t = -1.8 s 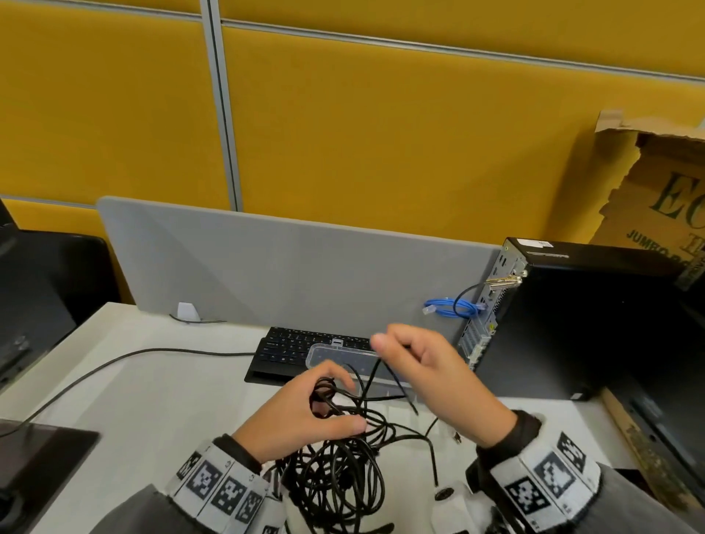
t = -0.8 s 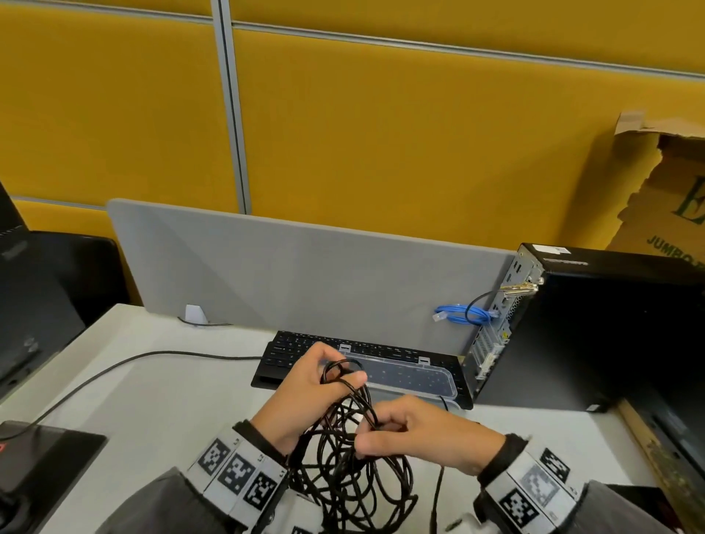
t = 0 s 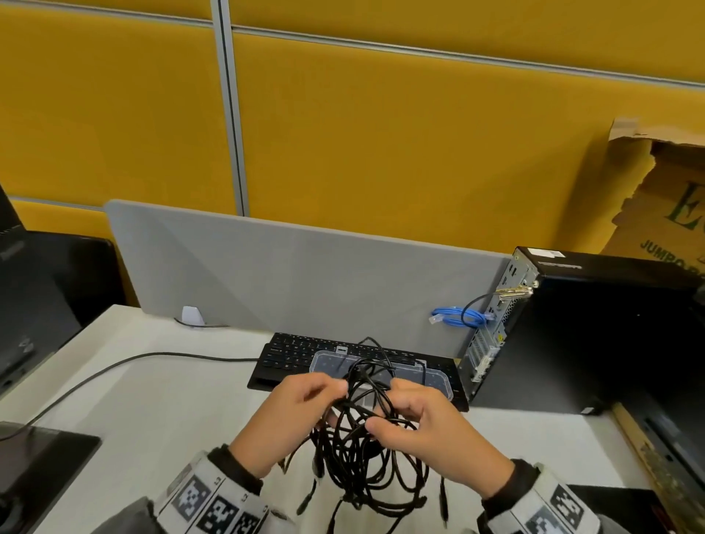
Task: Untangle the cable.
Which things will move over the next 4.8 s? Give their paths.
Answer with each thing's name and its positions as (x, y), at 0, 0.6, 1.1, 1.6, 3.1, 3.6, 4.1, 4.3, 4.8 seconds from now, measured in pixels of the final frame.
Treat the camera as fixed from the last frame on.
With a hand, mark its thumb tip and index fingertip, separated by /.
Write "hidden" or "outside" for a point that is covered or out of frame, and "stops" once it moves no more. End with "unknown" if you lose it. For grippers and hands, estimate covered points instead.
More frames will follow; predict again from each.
tangled bundle of black cables: (363, 446) (364, 434) (364, 428) (374, 404) (373, 471) (387, 494) (352, 491) (352, 499) (347, 497)
left hand: (345, 375)/(352, 403) (332, 363)/(338, 372) (309, 345)/(315, 362) (270, 315)/(279, 333) (305, 340)/(292, 348) (248, 382)/(239, 357) (371, 399)/(383, 426) (383, 393)/(387, 426) (366, 396)/(358, 428)
right hand: (362, 425)/(373, 440) (384, 361)/(383, 326) (411, 355)/(406, 354) (440, 342)/(432, 349) (383, 408)/(396, 410) (418, 454)/(439, 454) (572, 249)/(560, 291) (470, 313)/(462, 289) (489, 293)/(490, 329)

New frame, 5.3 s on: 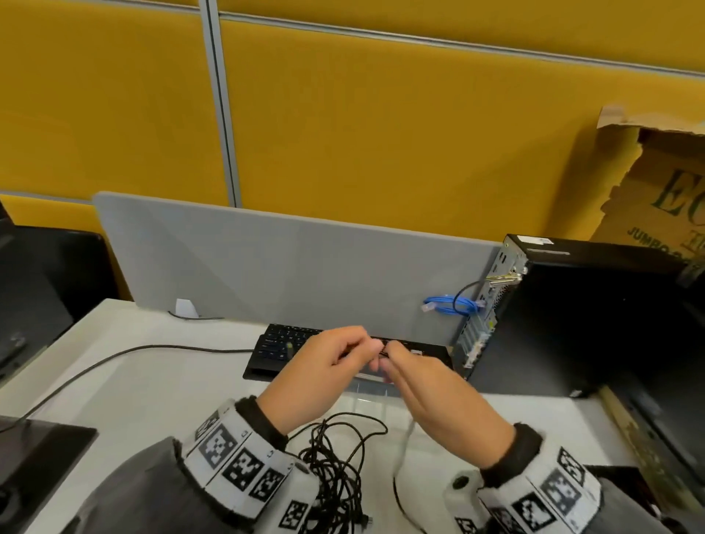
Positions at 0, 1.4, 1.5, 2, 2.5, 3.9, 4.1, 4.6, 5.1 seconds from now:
tangled bundle of black cables: (334, 476) (329, 432) (328, 429) (322, 421) (335, 422) (322, 414) (317, 418) (301, 422) (293, 430)
left hand: (381, 341)/(377, 366) (334, 408)/(341, 374) (332, 407)/(342, 371) (349, 388)/(356, 370) (369, 397)/(378, 375) (310, 350)/(323, 363) (322, 347)/(339, 366) (302, 355)/(303, 380) (280, 372)/(283, 378)
right hand: (372, 366)/(376, 378) (401, 377)/(394, 370) (418, 356)/(417, 361) (492, 303)/(492, 306) (371, 359)/(371, 361) (408, 315)/(417, 344) (375, 363)/(382, 357) (426, 297)/(419, 303) (478, 269)/(473, 308)

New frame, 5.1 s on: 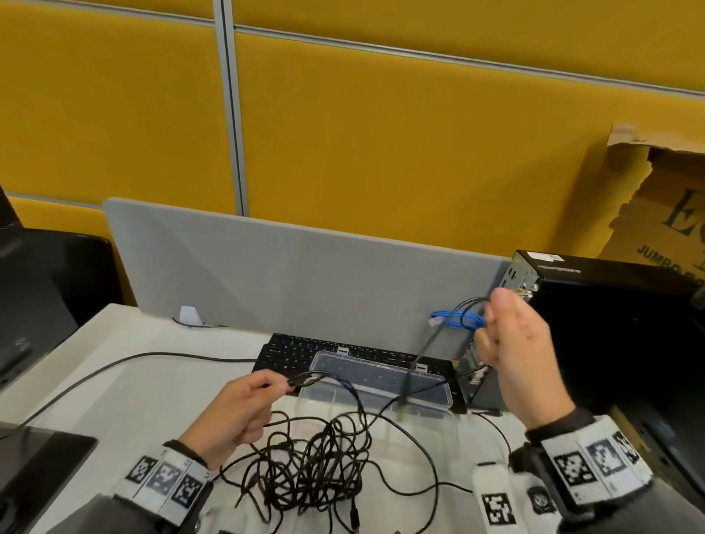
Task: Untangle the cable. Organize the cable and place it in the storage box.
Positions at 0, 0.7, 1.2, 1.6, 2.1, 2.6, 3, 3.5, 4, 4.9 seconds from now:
tangled bundle of black cables: (314, 465) (338, 511) (339, 507) (362, 505) (383, 506) (383, 506) (383, 506) (383, 506) (383, 506) (348, 496)
single black USB cable: hidden (369, 377) (400, 399) (473, 273) (425, 254) (379, 291) (370, 277) (352, 290) (329, 309) (187, 353)
left hand: (286, 386)/(289, 393) (367, 382)/(378, 379) (348, 394)/(342, 385) (386, 417)/(394, 438) (398, 343)/(363, 318) (397, 348)/(373, 286) (338, 295)/(342, 326) (285, 254)/(290, 281) (217, 263)/(212, 298) (163, 367)/(163, 360)
right hand: (492, 288)/(486, 327) (385, 372)/(367, 376) (414, 386)/(430, 413) outside/(668, 188) (601, 189)/(578, 236) (528, 222)/(508, 269) (523, 280)/(504, 299) (382, 409)/(398, 434) (418, 346)/(425, 356) (350, 466)/(343, 437)

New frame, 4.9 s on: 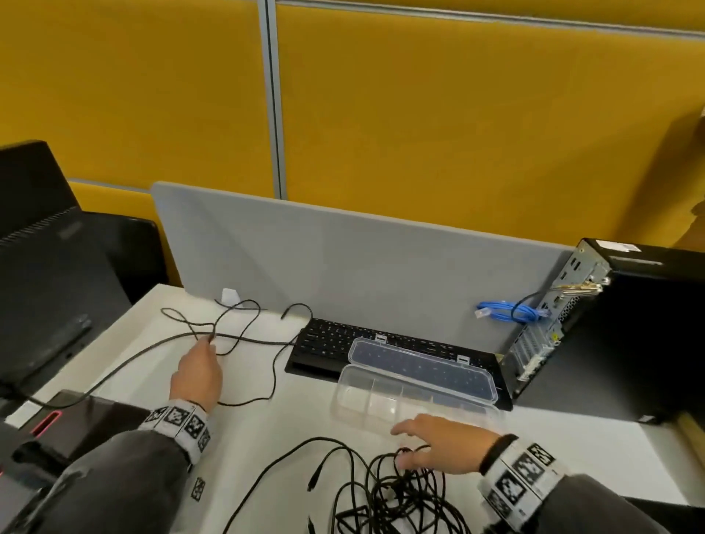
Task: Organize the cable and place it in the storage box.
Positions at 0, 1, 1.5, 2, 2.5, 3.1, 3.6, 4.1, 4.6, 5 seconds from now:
tangled bundle of black cables: (399, 495) (437, 509) (441, 494) (441, 506) (437, 497) (443, 494) (444, 501) (434, 496) (423, 490) (433, 490)
single black USB cable: (231, 336) (242, 402) stops
left hand: (209, 348)/(209, 341) (364, 438)/(367, 446) (360, 435)/(353, 445) (413, 437)/(417, 429) (412, 423)/(422, 412) (393, 399)/(404, 425) (401, 405)/(404, 426) (402, 427)/(382, 421) (391, 435)/(379, 432) (394, 442)/(382, 434)
right hand: (393, 459)/(385, 428) (457, 455)/(459, 453) (470, 454)/(469, 458) (445, 465)/(465, 475) (444, 437)/(444, 454) (465, 406)/(455, 421) (433, 409)/(425, 404) (435, 429)/(439, 425) (440, 496)/(419, 482) (428, 492)/(426, 483)

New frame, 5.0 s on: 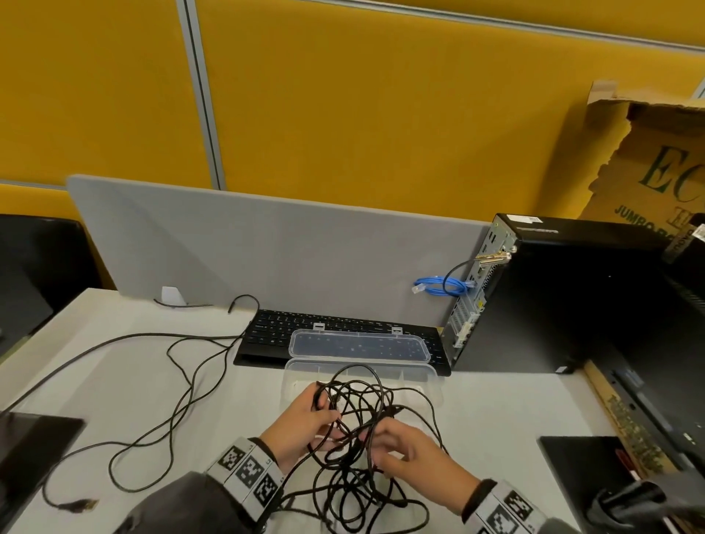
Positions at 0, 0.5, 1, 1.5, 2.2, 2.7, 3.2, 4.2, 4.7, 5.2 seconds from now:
tangled bundle of black cables: (358, 440) (383, 447) (380, 429) (389, 425) (395, 412) (376, 418) (372, 432) (372, 428) (358, 417) (375, 418)
left hand: (337, 413)/(325, 406) (356, 416)/(349, 402) (352, 407)/(344, 396) (353, 401)/(345, 396) (403, 410)/(400, 416) (383, 415)/(388, 423) (379, 415)/(379, 406) (360, 399)/(359, 401) (336, 370)/(329, 365) (375, 424)/(378, 419)
right hand: (369, 452)/(366, 445) (394, 433)/(392, 428) (427, 476)/(392, 462) (395, 447)/(393, 459) (430, 376)/(427, 389) (404, 373)/(418, 402) (374, 394)/(379, 398) (385, 378)/(377, 384) (382, 380)/(373, 389) (386, 369)/(379, 385)

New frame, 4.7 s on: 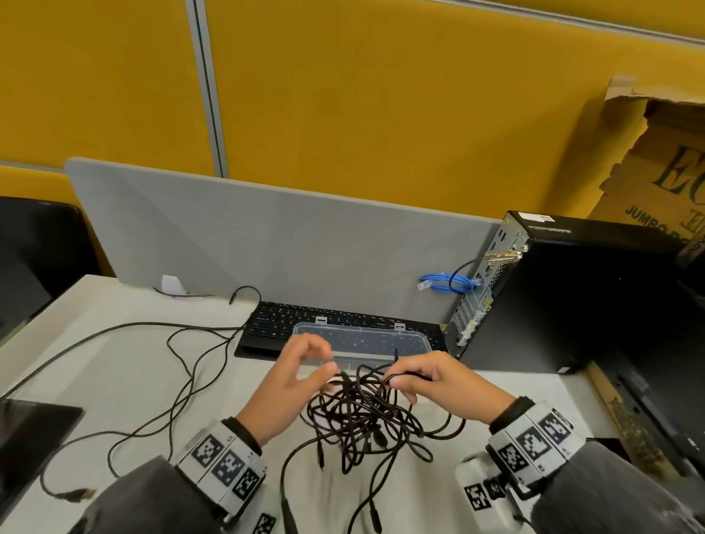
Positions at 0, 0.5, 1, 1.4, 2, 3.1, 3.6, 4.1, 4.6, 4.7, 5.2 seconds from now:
tangled bundle of black cables: (363, 416) (379, 417) (382, 414) (376, 433) (365, 445) (340, 467) (343, 456) (358, 469) (358, 471) (354, 469) (352, 466)
left hand: (342, 368)/(334, 363) (379, 423)/(383, 418) (354, 385)/(364, 398) (354, 373)/(355, 346) (363, 404)/(361, 434) (329, 465)/(315, 426) (328, 410)/(320, 459) (367, 418)/(367, 368) (344, 436)/(355, 408) (336, 425)/(352, 398) (308, 415)/(343, 368)
right hand: (388, 378)/(378, 387) (392, 367)/(385, 384) (395, 380)/(384, 395) (388, 394)/(379, 401) (473, 340)/(458, 354) (370, 424)/(367, 437) (395, 390)/(397, 405) (408, 353)/(397, 375) (471, 345)/(490, 349) (467, 368)/(486, 375) (393, 433)/(386, 420)

